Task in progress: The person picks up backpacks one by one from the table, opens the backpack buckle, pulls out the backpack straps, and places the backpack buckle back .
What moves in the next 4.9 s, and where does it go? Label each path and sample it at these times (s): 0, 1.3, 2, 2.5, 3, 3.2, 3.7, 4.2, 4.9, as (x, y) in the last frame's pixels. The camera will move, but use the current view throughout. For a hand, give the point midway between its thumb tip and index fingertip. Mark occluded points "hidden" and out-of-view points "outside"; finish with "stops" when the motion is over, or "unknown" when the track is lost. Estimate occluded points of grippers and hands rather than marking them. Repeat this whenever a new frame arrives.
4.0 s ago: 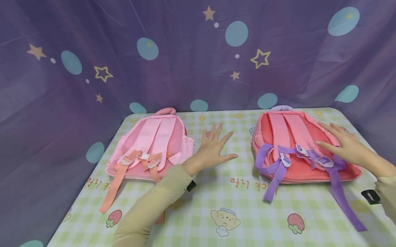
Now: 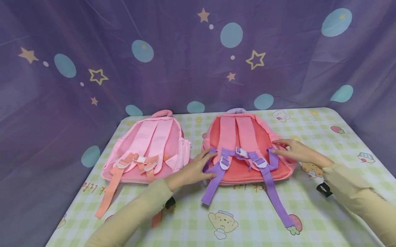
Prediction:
coral backpack with purple straps: (244, 148) (235, 148) stops
white pronged buckle clip: (239, 151) (239, 151) (239, 151) (229, 152) (229, 151) (229, 151) (230, 150) stops
left hand: (213, 164) (201, 159) (218, 150) (223, 151) stops
right hand: (268, 146) (260, 144) (240, 148) (233, 151) (229, 153) (228, 154) (229, 152) stops

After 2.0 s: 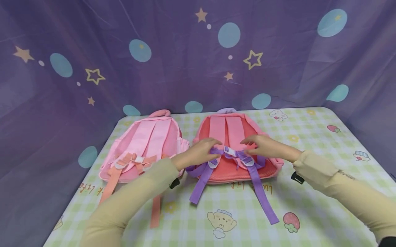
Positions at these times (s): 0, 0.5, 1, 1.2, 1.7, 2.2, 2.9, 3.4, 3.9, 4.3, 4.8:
white pronged buckle clip: (228, 150) (227, 150) (228, 150) (228, 150) (228, 149) (228, 149) (228, 147) (228, 147) (227, 148) (223, 147) (220, 144)
right hand: (238, 148) (231, 150) (227, 153) (226, 154) (227, 152) (227, 151) (228, 149) (229, 150) (233, 150) (234, 151) (235, 153)

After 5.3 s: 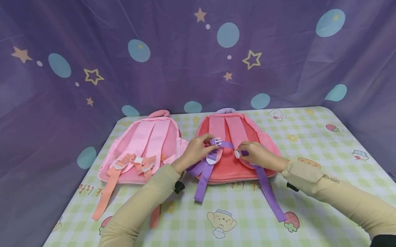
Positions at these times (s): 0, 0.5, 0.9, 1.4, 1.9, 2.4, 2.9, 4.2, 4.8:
right hand: (234, 155) (233, 155) (232, 148) (227, 145) (222, 144) stops

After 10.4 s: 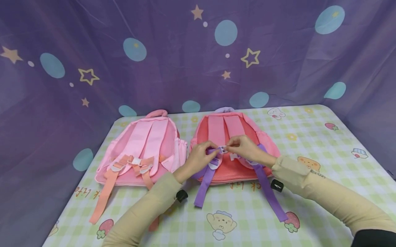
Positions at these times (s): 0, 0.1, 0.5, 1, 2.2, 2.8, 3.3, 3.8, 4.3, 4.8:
white pronged buckle clip: (223, 149) (223, 149) (225, 150) (225, 150) (227, 152) (229, 154) (229, 154) stops
left hand: (214, 150) (214, 151) (215, 153) (215, 155) (217, 162) (217, 151) (218, 150) (219, 150) (219, 146) (220, 147)
right hand: (220, 149) (221, 149) (223, 149) (223, 149) (226, 150) (226, 153) stops

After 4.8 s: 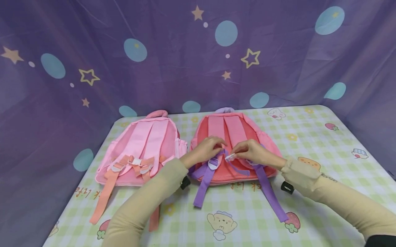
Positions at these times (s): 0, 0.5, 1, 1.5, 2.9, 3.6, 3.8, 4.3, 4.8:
white pronged buckle clip: (230, 157) (232, 157) (233, 156) (236, 157) (238, 161) (237, 164) (237, 165) (239, 166) (250, 159)
left hand: (220, 147) (223, 154) (223, 156) (220, 149) (214, 144) (214, 145) (214, 146) (216, 146) (217, 148)
right hand: (227, 155) (229, 155) (231, 155) (232, 155) (234, 160) (234, 163) (235, 164) (236, 165) (243, 160)

